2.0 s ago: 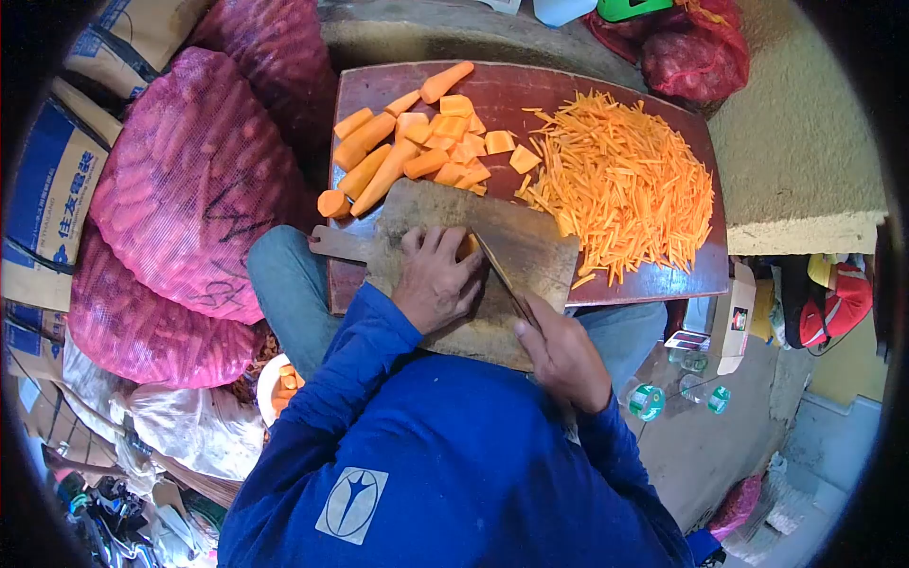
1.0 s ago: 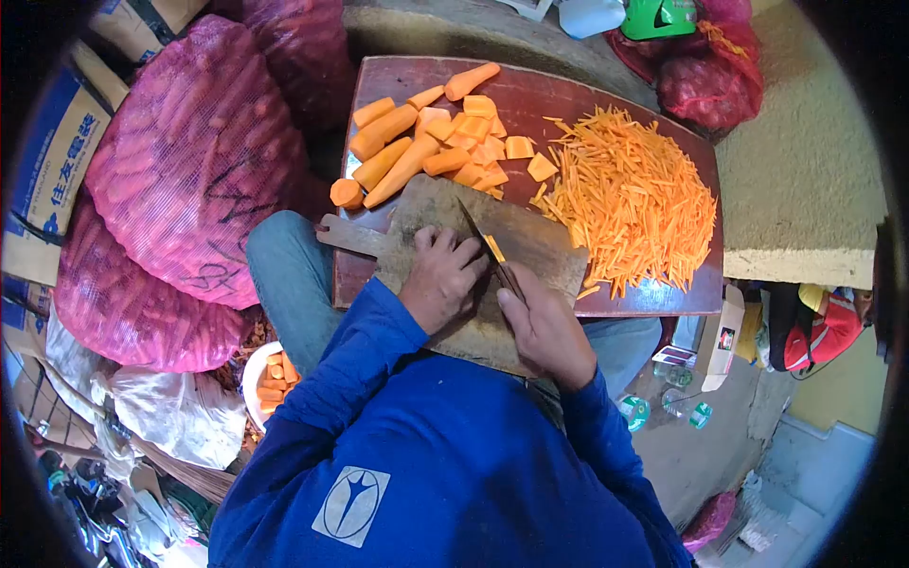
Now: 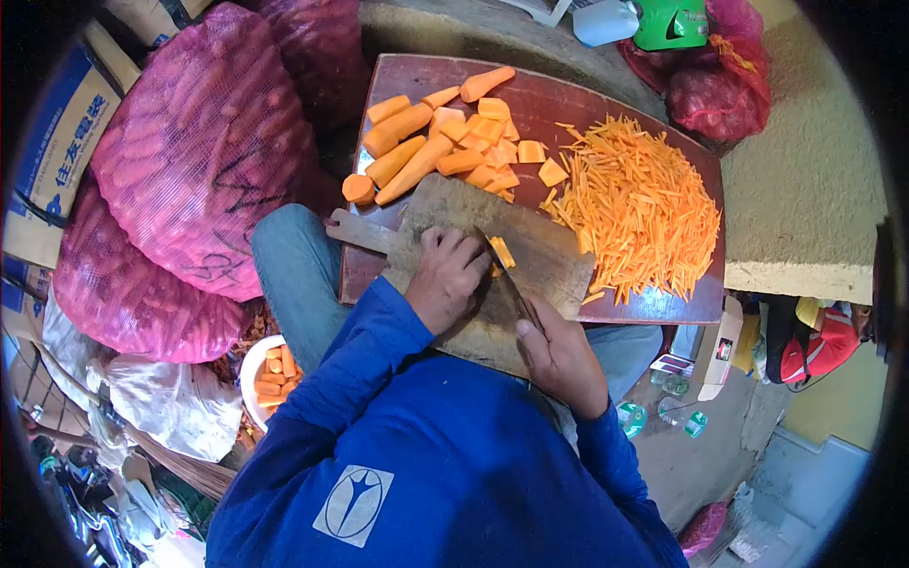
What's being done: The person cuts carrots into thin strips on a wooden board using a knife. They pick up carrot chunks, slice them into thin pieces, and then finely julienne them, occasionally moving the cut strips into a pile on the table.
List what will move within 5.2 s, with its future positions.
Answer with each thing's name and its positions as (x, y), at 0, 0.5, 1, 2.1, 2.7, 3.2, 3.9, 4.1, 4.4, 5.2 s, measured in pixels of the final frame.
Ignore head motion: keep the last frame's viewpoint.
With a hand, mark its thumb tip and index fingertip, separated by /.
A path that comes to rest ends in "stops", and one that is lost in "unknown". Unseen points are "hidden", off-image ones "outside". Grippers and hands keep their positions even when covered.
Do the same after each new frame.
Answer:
kitchen knife: (510, 283) (493, 258) (499, 271) (524, 276) (586, 295) (576, 280) (563, 281) (553, 287) (537, 296) (532, 301)
carrot piece: (497, 253) (498, 252) (499, 253) (524, 247) hidden hidden hidden hidden hidden hidden
carrot piece: (552, 172) (552, 172) (552, 172) (552, 172) (552, 172) (554, 176) (519, 267) (522, 276) (507, 276) (512, 281)
left hand: (472, 285)/(487, 257) (476, 278)/(484, 257) (476, 282)/(482, 258) (464, 249)/(462, 245) (487, 239)/(501, 227) (543, 185)/(567, 165) (518, 295)/(527, 278) (512, 296)/(520, 275) (496, 304)/(509, 279) (488, 311)/(512, 283)
right hand: (516, 322)/(516, 295) (505, 299)/(506, 274) (511, 315)/(510, 290) (542, 319)/(537, 304) (587, 309)/(598, 284) (578, 324)/(581, 303) (567, 324)/(569, 303) (559, 329)/(557, 309) (545, 339)/(546, 315) (540, 344)/(543, 319)

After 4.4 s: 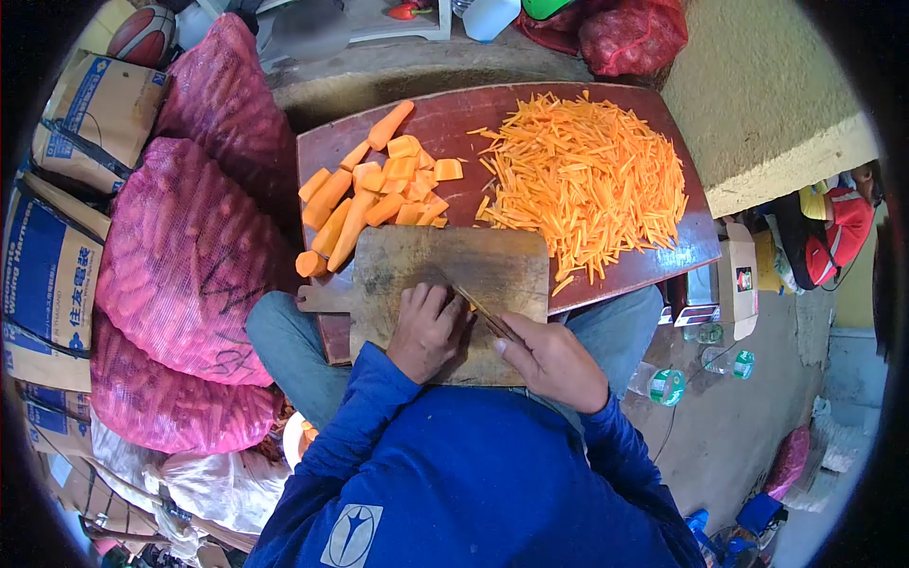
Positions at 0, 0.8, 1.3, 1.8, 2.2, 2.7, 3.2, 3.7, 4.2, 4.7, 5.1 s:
kitchen knife: (480, 308) (478, 314) (467, 307) (476, 319) (476, 321) (470, 318) (457, 309) (451, 305) (453, 313) (465, 335) (549, 231)
left hand: (460, 325)/(461, 299) (454, 334)/(464, 301) (453, 329)/(462, 303) (451, 334)/(456, 302) (448, 333)/(456, 303) (446, 334)/(454, 306) (446, 338)/(453, 309) (446, 336)/(452, 308) (445, 342)/(449, 311) (433, 316)/(429, 311) (437, 312)/(435, 307)
right hand: (500, 346)/(498, 322) (497, 352)/(497, 327) (485, 342)/(484, 316) (492, 358)/(493, 330) (492, 361)/(492, 332) (486, 359)/(486, 330) (474, 346)/(474, 321) (477, 347)/(473, 321) (467, 349)/(468, 327) (495, 375)/(493, 348) (561, 265)/(563, 248)

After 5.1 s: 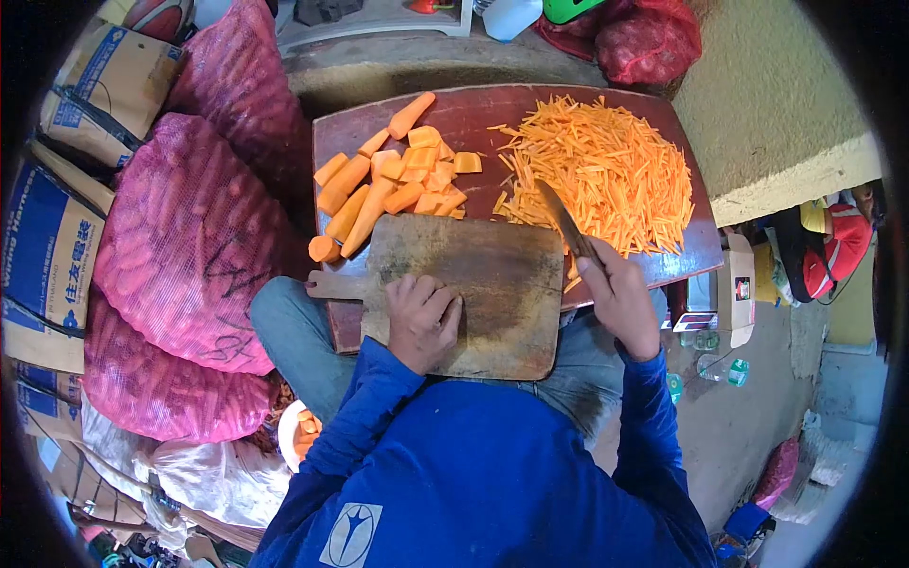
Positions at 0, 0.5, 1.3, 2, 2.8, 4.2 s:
kitchen knife: (568, 227) (504, 189) (498, 185) (519, 324) (509, 315) (478, 292)
carrot piece: (467, 162) (465, 163) (464, 163) (475, 286) stops
left hand: (453, 302)/(452, 298) (453, 303)/(452, 296) (457, 300)/(455, 288) (465, 309)/(463, 283) (469, 310)/(472, 285) (458, 323)/(467, 290)
right hand: (580, 262)/(581, 245) (513, 212)/(520, 208) (506, 204)/(508, 189) (543, 367)/(538, 330) (527, 360)/(526, 317) (496, 337)/(497, 304)

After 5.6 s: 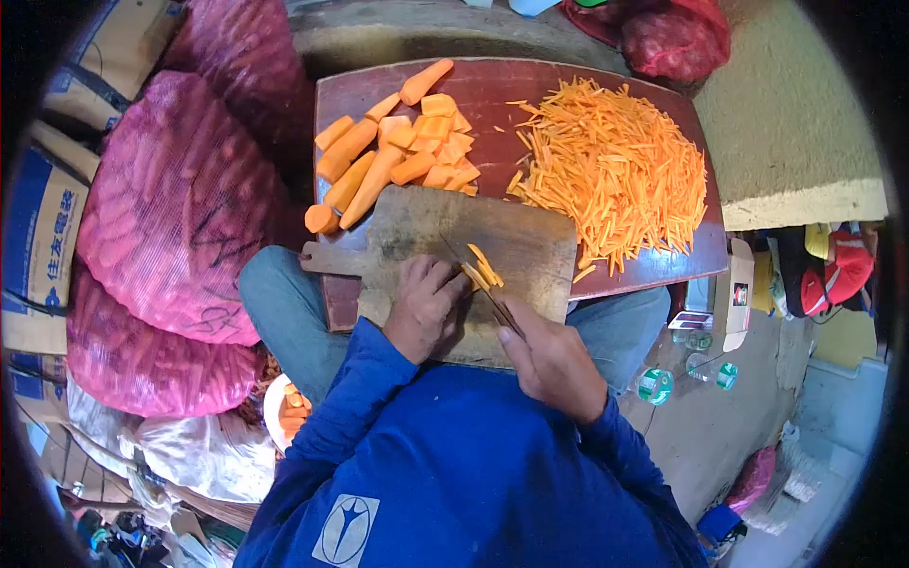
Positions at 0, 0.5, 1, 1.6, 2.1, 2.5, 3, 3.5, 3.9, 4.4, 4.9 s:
kitchen knife: (487, 291) (482, 292) (470, 279) (472, 289) (469, 291) (473, 284) (496, 260) (564, 225) (602, 190) (475, 118) (542, 230)
carrot piece: (438, 105) (438, 105) (438, 105) (438, 105) (438, 105) (438, 105) (438, 105) (438, 105) (438, 105) (438, 105) (489, 186)
left hand: (455, 303)/(469, 273) (458, 302)/(468, 279) (455, 310)/(463, 284) (455, 307)/(463, 281) (456, 304)/(460, 282) (452, 305)/(457, 283) (450, 293)/(450, 280) (445, 279)/(443, 273) (449, 280)/(446, 273) stops
right hand: (503, 335)/(499, 299) (500, 336)/(498, 303) (492, 327)/(489, 294) (489, 333)/(493, 298) (486, 337)/(485, 304) (491, 331)/(493, 301) (510, 313)/(512, 284) (586, 268)/(587, 245) (615, 233)/(614, 216) (496, 137)/(498, 135) (565, 266)/(563, 243)

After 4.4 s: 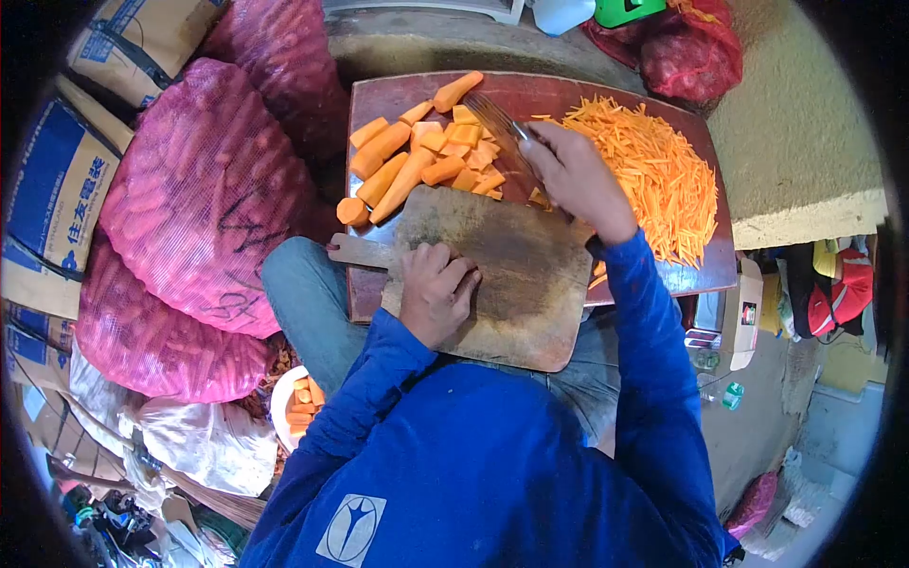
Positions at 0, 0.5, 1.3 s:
kitchen knife: (506, 125) (563, 231) (554, 291)
carrot piece: (466, 115) (512, 190) (509, 244)
right hand: (524, 143)/(525, 142) (584, 264)/(582, 244) (573, 328)/(573, 304)

